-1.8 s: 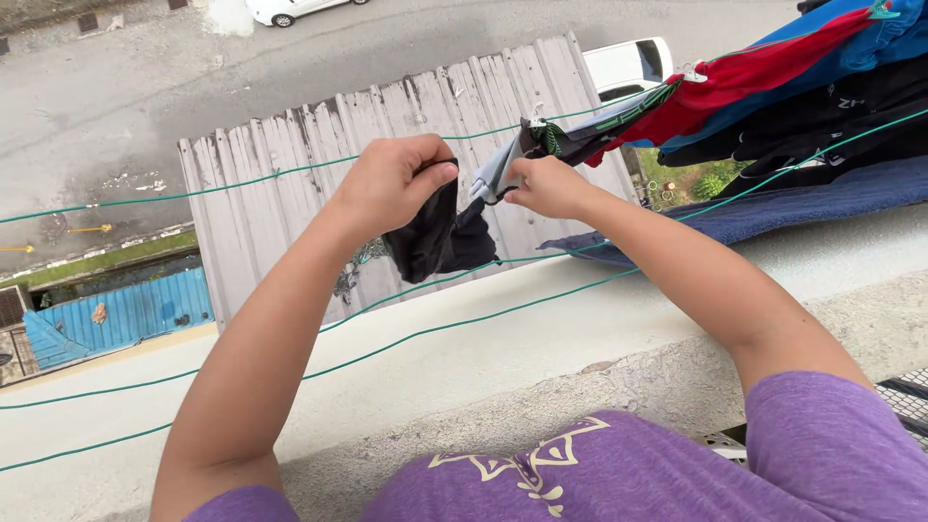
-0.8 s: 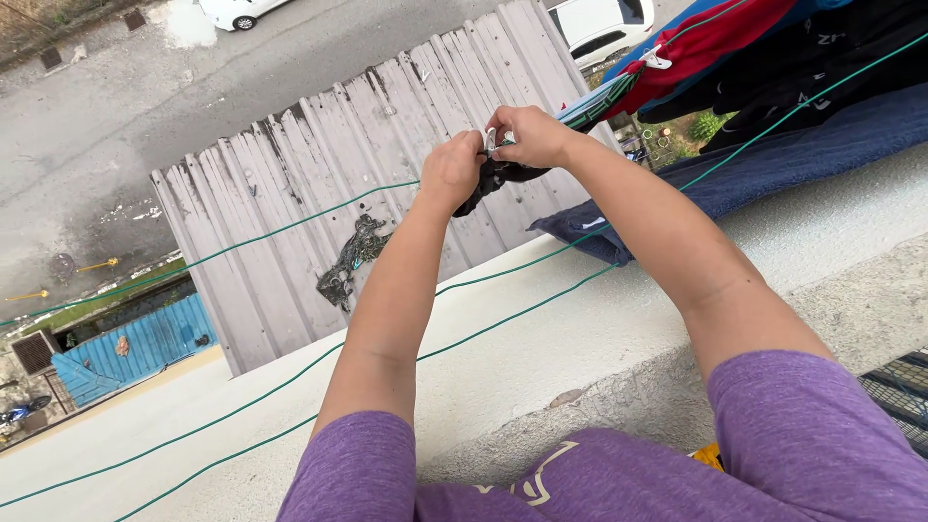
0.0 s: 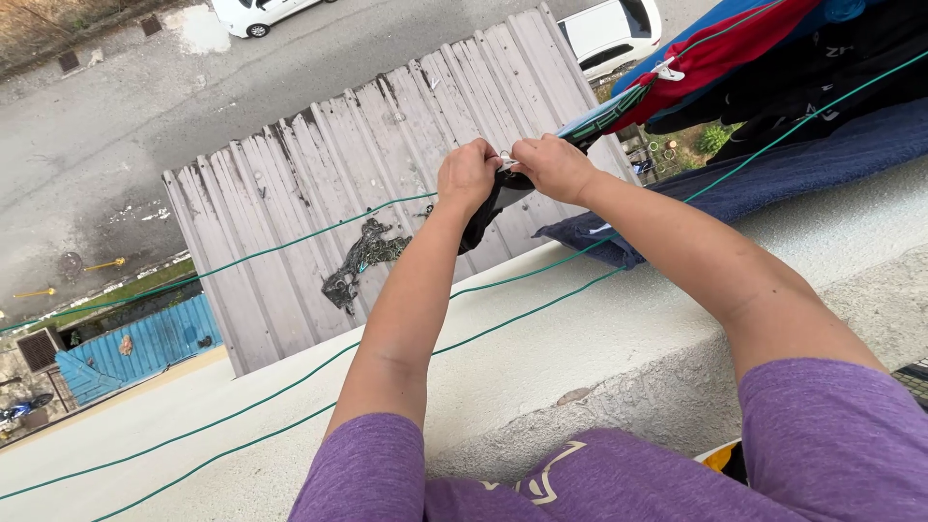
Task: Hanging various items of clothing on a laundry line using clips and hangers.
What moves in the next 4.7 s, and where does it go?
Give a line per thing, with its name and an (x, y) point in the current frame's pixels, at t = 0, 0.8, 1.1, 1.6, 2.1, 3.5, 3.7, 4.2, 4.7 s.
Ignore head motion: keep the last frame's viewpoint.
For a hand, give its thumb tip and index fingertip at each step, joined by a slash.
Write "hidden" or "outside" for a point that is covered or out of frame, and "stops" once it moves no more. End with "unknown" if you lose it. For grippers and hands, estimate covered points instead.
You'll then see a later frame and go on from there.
black garment: (486, 207) (380, 201) (326, 235) (309, 266) (357, 234) (385, 252) (385, 252) hidden hidden
white clothespin: (506, 162) (456, 145) (456, 145) (456, 145) (456, 145) (456, 145) (456, 145) hidden hidden
white clothespin: hidden (419, 186) (358, 226) (295, 253) (228, 260) (246, 279) (246, 279) hidden hidden
left hand: (498, 161)/(491, 161) (312, 207)/(314, 191) (241, 230)/(238, 211) (219, 237)/(218, 234) (228, 243)/(221, 243) outside outside outside outside
right hand: (513, 167)/(521, 159) (418, 189)/(422, 184) (361, 231)/(362, 226) (308, 262)/(296, 237) (243, 262)/(247, 246) (799, 509)/(814, 476) outside outside outside

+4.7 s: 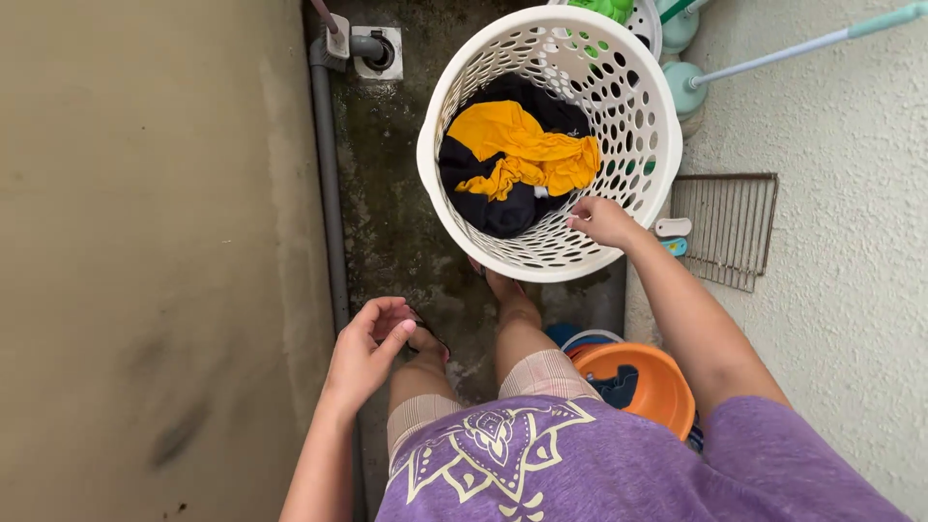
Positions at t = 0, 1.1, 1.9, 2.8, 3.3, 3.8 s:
yellow garment: (522, 148) (520, 201) outside outside outside outside
left hand: (409, 323)/(401, 302) (468, 289)/(433, 257) outside outside outside outside
right hand: (567, 223)/(573, 213) (561, 183)/(539, 182) (308, 448)/(251, 453) outside outside outside

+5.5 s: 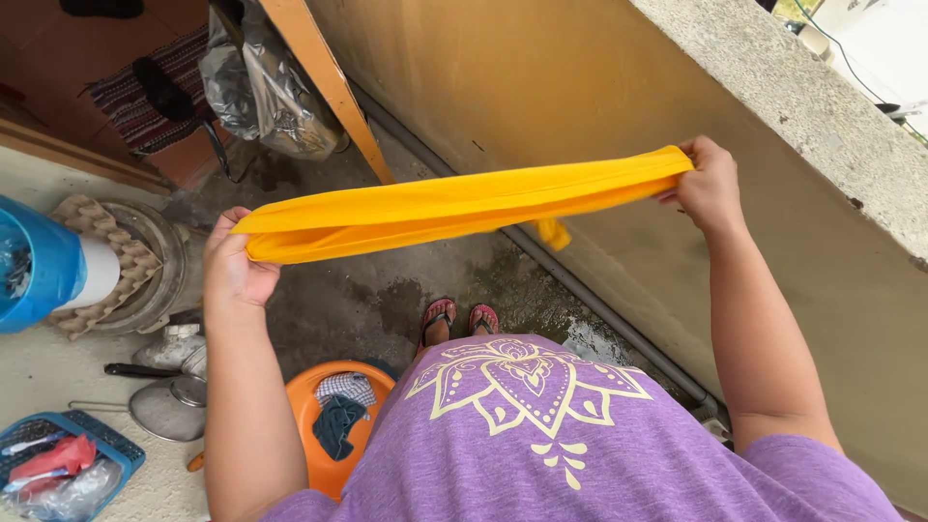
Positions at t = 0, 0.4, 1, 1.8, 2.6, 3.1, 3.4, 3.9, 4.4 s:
yellow garment: (464, 206) (419, 216) (340, 188) (160, 219) (135, 214) (176, 208) (257, 214) (468, 219) (844, 219)
teal clothespin: hidden hidden hidden hidden hidden hidden (279, 159) (549, 182) hidden
left hand: (251, 221)/(249, 209) (195, 237)/(198, 228) (122, 190)/(119, 174) (149, 171)/(147, 169) (125, 173)/(128, 171) (179, 162)/(181, 159) (279, 162)/(294, 151) (516, 176)/(514, 189) outside
right hand: (678, 163)/(669, 150) (635, 149)/(630, 138) (540, 92)/(528, 84) (249, 110)/(254, 113) (344, 163)/(348, 160) (288, 146)/(260, 131) (296, 167)/(280, 140) (551, 196)/(562, 188) (665, 246)/(700, 224)

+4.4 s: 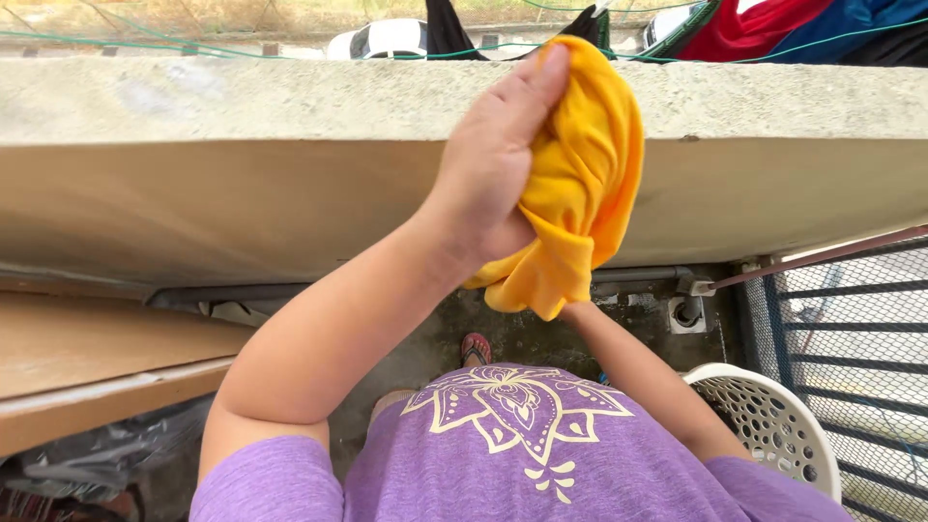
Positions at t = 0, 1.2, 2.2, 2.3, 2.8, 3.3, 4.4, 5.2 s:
yellow garment: (577, 181) outside (419, 35) (422, 38) (416, 51) (424, 45) (312, 13) (305, 6)
teal clothespin: hidden hidden hidden hidden hidden hidden (356, 6) (316, 5)
left hand: (543, 57)/(577, 84) outside (428, 3)/outside (428, 5)/(428, 2) (427, 12)/(426, 11) (434, 4)/(428, 3) outside outside
right hand: (506, 260)/(516, 220) outside (436, 12)/outside (439, 14)/outside outside outside (353, 9)/(347, 1) (309, 15)/outside

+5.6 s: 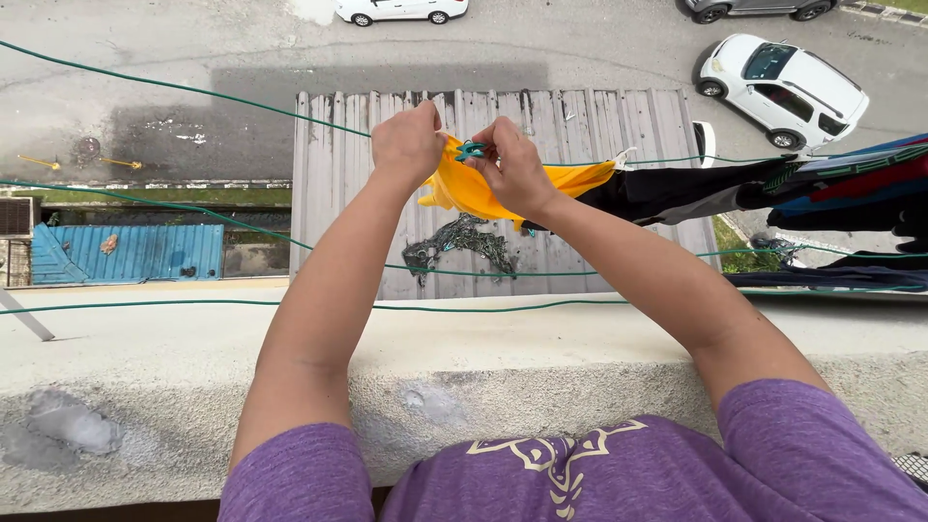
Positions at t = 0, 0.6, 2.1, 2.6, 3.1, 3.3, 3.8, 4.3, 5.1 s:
teal clothespin: (470, 151) (446, 109) hidden hidden hidden hidden hidden hidden hidden
navy blue trousers: hidden hidden (725, 496) (725, 496) (725, 496) (725, 496) (757, 502) outside outside
left hand: (445, 136)/(431, 129) (438, 125)/(431, 104) outside outside outside/(841, 518) outside/(815, 512) (797, 521)/(788, 503) outside outside
right hand: (469, 160)/(482, 143) (452, 178)/(460, 132) outside outside outside (732, 519)/(727, 520) outside/(749, 519) outside outside

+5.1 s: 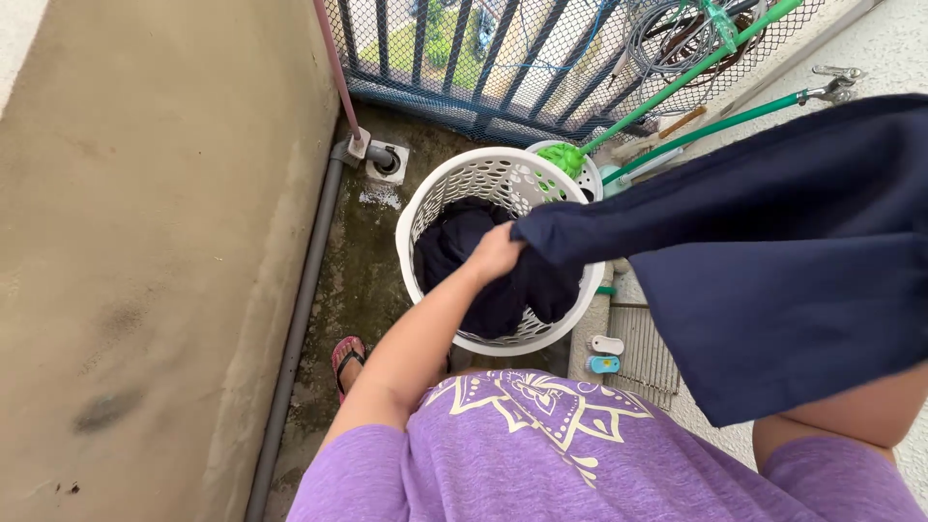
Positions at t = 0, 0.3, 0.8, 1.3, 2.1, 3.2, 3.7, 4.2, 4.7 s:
navy blue trousers: (710, 246) (512, 205) (323, 291) outside outside outside outside outside outside
left hand: (529, 241)/(530, 233) (472, 151)/(488, 156) (72, 347)/(68, 306) outside outside outside outside outside outside
right hand: (857, 148)/(868, 139) (597, 209)/(607, 130) (345, 238)/(334, 229) outside outside outside outside outside outside

